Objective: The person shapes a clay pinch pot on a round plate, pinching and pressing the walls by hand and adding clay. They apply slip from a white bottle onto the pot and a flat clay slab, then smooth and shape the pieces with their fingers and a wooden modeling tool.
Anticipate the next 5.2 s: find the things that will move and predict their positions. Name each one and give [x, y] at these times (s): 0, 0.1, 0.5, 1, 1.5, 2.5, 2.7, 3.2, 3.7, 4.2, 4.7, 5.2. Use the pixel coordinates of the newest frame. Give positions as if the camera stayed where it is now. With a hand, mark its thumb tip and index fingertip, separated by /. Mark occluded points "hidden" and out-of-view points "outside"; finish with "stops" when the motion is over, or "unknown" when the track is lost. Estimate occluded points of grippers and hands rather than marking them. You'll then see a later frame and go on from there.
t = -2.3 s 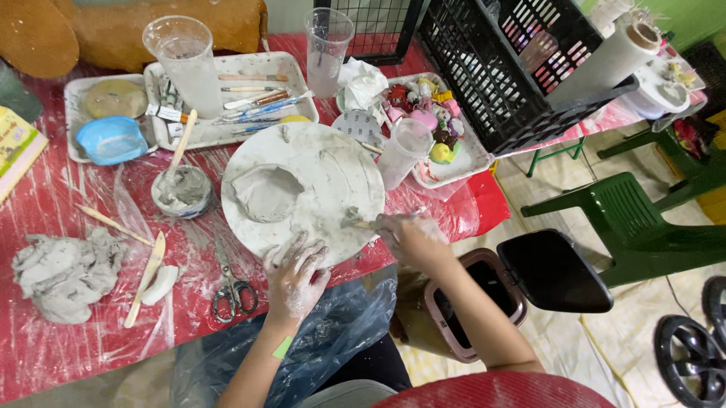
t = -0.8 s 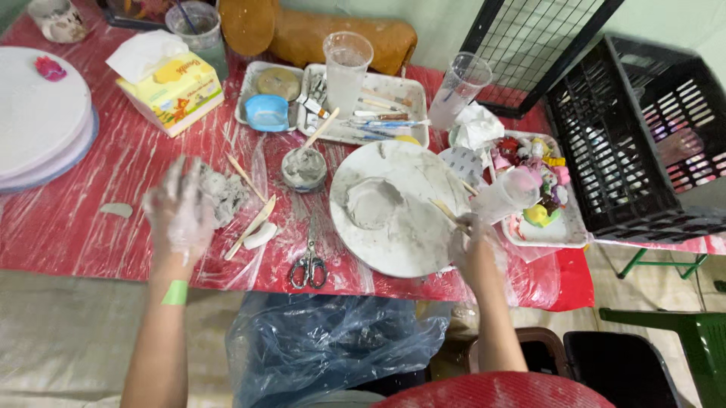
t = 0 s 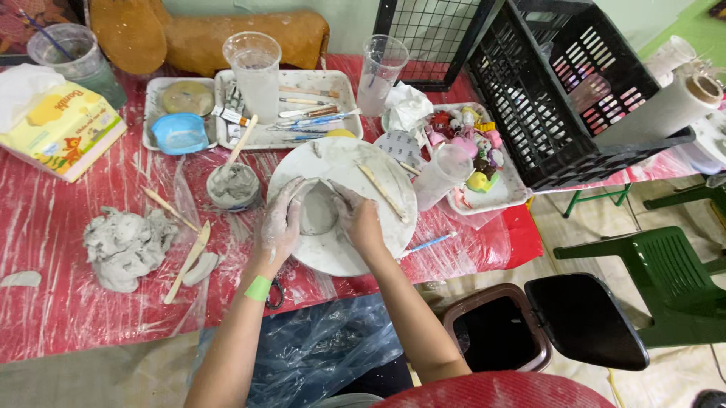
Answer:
gray clay pinch pot: [316, 209] [317, 209] [323, 212] [331, 220] [332, 221] [340, 221] [336, 222] [327, 225] [339, 223] [339, 223] [361, 237] [356, 235]
left hand: [297, 202]/[299, 179] [297, 205]/[299, 182] [295, 192]/[318, 183] [327, 209]/[324, 187] [319, 208]/[322, 186] [348, 268]/[310, 203] [337, 263]/[305, 206] [334, 266]/[301, 208] [317, 257]/[294, 192] [317, 258]/[309, 208] [349, 275]/[328, 225] [361, 272]/[334, 209]
right hand: [335, 201]/[335, 185] [335, 201]/[335, 186] [339, 197]/[333, 184] [340, 203]/[336, 190] [342, 205]/[337, 187] [341, 219]/[358, 181] [333, 250]/[343, 212] [329, 268]/[328, 255] [360, 217]/[365, 188] [370, 210]/[369, 188] [414, 174]/[404, 168] [366, 227]/[364, 198]

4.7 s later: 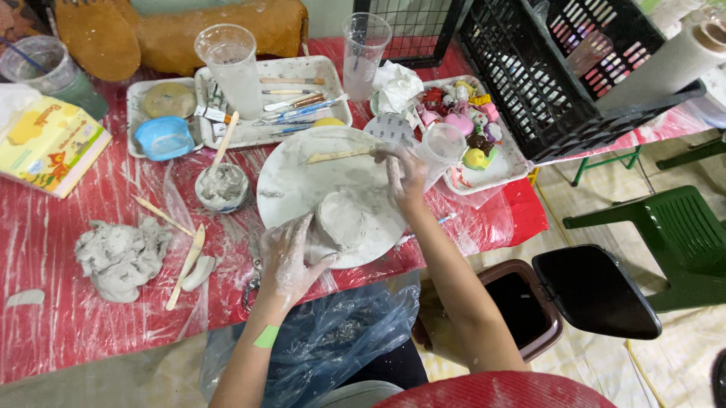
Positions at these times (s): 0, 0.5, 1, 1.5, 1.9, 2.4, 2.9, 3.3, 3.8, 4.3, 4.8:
round white turntable plate: [334, 197] [333, 195] [333, 195] [333, 195] [331, 194] [333, 194] [335, 193] [335, 188] [328, 183] stops
gray clay pinch pot: [341, 221] [337, 220] [337, 221] [338, 220] [299, 165] stops
hand-sized ball of gray clay: hidden hidden hidden hidden hidden hidden hidden hidden hidden [89, 204] [83, 173]
small flat clay scrap: [25, 298] [25, 298] [25, 298] [25, 298] [25, 298] [25, 298] [25, 298] [25, 298] [25, 298] [19, 261] [0, 276]
left hand: [332, 258]/[307, 212] [343, 254]/[311, 197] [338, 254]/[312, 198] [338, 253]/[312, 199] [264, 192]/[266, 166] [321, 283]/[319, 262] [211, 260]/[198, 267] [76, 269]/[44, 262] [80, 262]/outside [22, 261]/outside outside
right hand: [387, 155]/[377, 151] [346, 211]/[341, 184] [348, 219]/[335, 191] [333, 200]/[332, 190] [372, 195]/[375, 191] [321, 272]/[320, 264] [301, 260]/[291, 251] [353, 222]/[345, 222] [272, 233]/[265, 224] [68, 227]/[69, 201] [66, 148]/[70, 146]

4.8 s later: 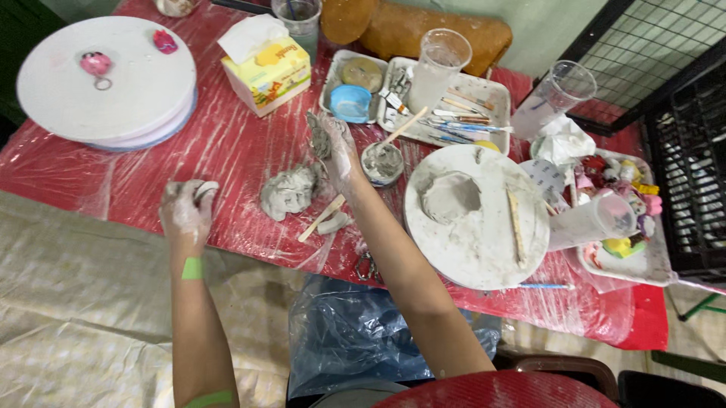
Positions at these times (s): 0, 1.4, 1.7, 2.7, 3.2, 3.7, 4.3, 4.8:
flat wooden modeling tool: [516, 227] [516, 227] [516, 227] [359, 243] [373, 248] stops
hand-sized ball of gray clay: [321, 138] [602, 321] [629, 338] [598, 326] [561, 312] [498, 303] [487, 288] [519, 298]
left hand: [215, 185]/[203, 176] [559, 327]/[558, 292] [582, 321]/[579, 293] [379, 267]/[370, 254] [550, 323]/[547, 283] [498, 281]/[509, 269] [473, 263]/[493, 269] [501, 286]/[513, 265]
right hand: [326, 113]/[322, 111] [648, 327]/[605, 307] [687, 357]/[645, 333] [651, 336]/[616, 318] [600, 302]/[576, 297] [545, 354]/[569, 305] [566, 227]/[568, 225] [530, 323]/[542, 295]

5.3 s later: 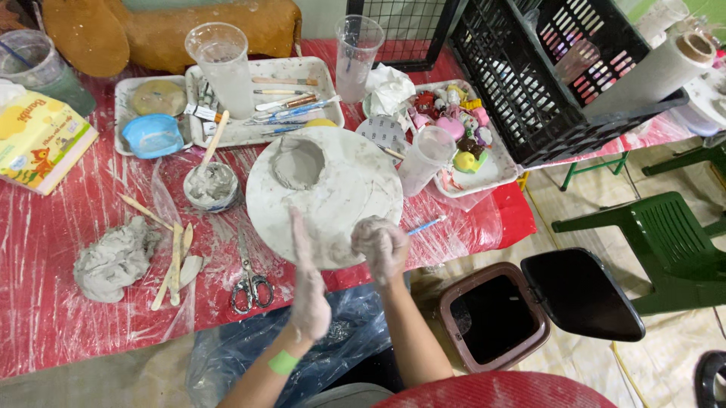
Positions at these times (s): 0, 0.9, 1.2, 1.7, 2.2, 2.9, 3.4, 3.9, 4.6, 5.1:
hand-sized ball of gray clay: [370, 237] [366, 235] [350, 269] [335, 274] [364, 268] [388, 261] [410, 268] [414, 259] [359, 245] [419, 274]
left hand: [314, 272]/[296, 216] [363, 250]/[354, 205] [347, 261]/[344, 209] [304, 231]/[307, 191] [349, 267]/[340, 204] [371, 251]/[359, 196] [381, 242]/[381, 184] [391, 265]/[373, 206] [361, 248]/[345, 214] [399, 259]/[418, 212]
right hand: [382, 230]/[363, 230] [380, 246]/[384, 192] [362, 256]/[396, 217] [351, 311]/[354, 238] [352, 249]/[374, 199] [401, 229]/[371, 205] [455, 267]/[430, 180] [459, 209]/[430, 141] [433, 197]/[433, 143] [466, 251]/[451, 200]

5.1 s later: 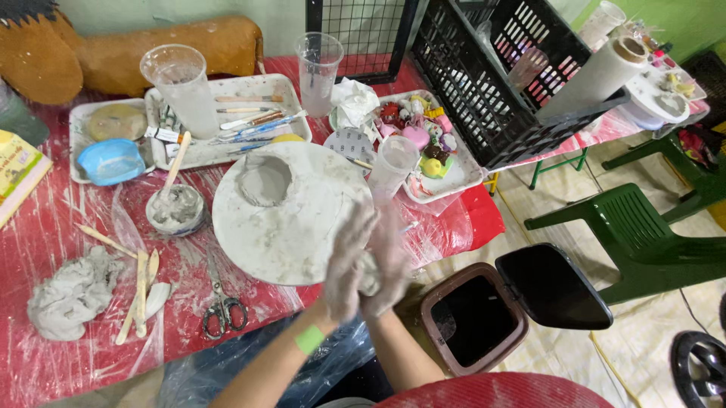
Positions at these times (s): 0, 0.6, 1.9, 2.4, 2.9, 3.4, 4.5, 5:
translucent white plastic bottle: [391, 169] [391, 169] [363, 222] [358, 193] [356, 199] [364, 184] [375, 235] [358, 178]
hand-sized ball of gray clay: [366, 273] [365, 253] [312, 234] stops
left hand: [358, 262]/[375, 216] [377, 282]/[356, 234] [311, 278]/[297, 239] [324, 290]/[315, 248] [323, 282]/[300, 254] [314, 280]/[323, 255] [304, 293]/[316, 277] [301, 288]/[313, 270]
right hand: [424, 250]/[409, 203] [437, 217]/[419, 175] [377, 259]/[394, 219] [335, 220]/[334, 163] [299, 185]/[302, 181] [320, 176]/[322, 175] [337, 241]/[333, 207] [312, 147]/[317, 140]

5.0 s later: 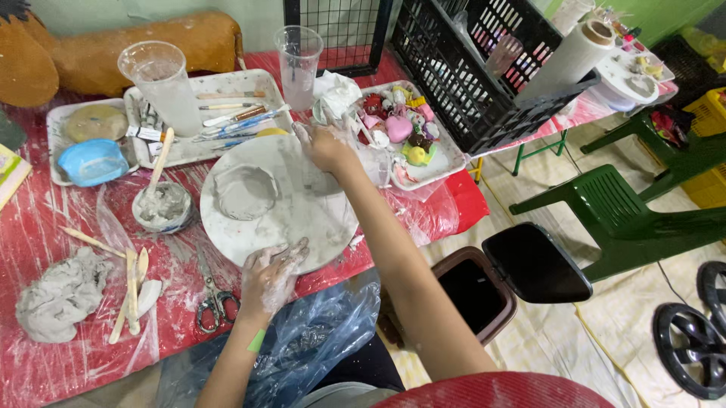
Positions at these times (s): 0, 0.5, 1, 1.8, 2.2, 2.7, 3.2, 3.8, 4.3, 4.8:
translucent white plastic bottle: [346, 161] [351, 224] [347, 176] [344, 166] [344, 188] [337, 233] [342, 220] [341, 221] [340, 218] [314, 193]
hand-sized ball of gray clay: [322, 184] [322, 184] [322, 184] [322, 184] hidden hidden hidden hidden hidden [264, 181]
left hand: [293, 271]/[305, 251] [280, 280]/[291, 261] [284, 274]/[294, 253] [286, 267]/[296, 248] [288, 272]/[296, 256] [285, 277]/[291, 256] [291, 271]/[291, 259] [296, 269]/[293, 258] [293, 269]/[292, 255] [305, 217]/[275, 178]
right hand: [297, 127]/[302, 122] [310, 247]/[307, 205] [302, 177]/[300, 146] [299, 170]/[300, 136] [299, 192]/[303, 153] [297, 271]/[303, 227] [308, 250]/[304, 210] [303, 262]/[302, 223] [307, 263]/[301, 227] [318, 194]/[316, 176]

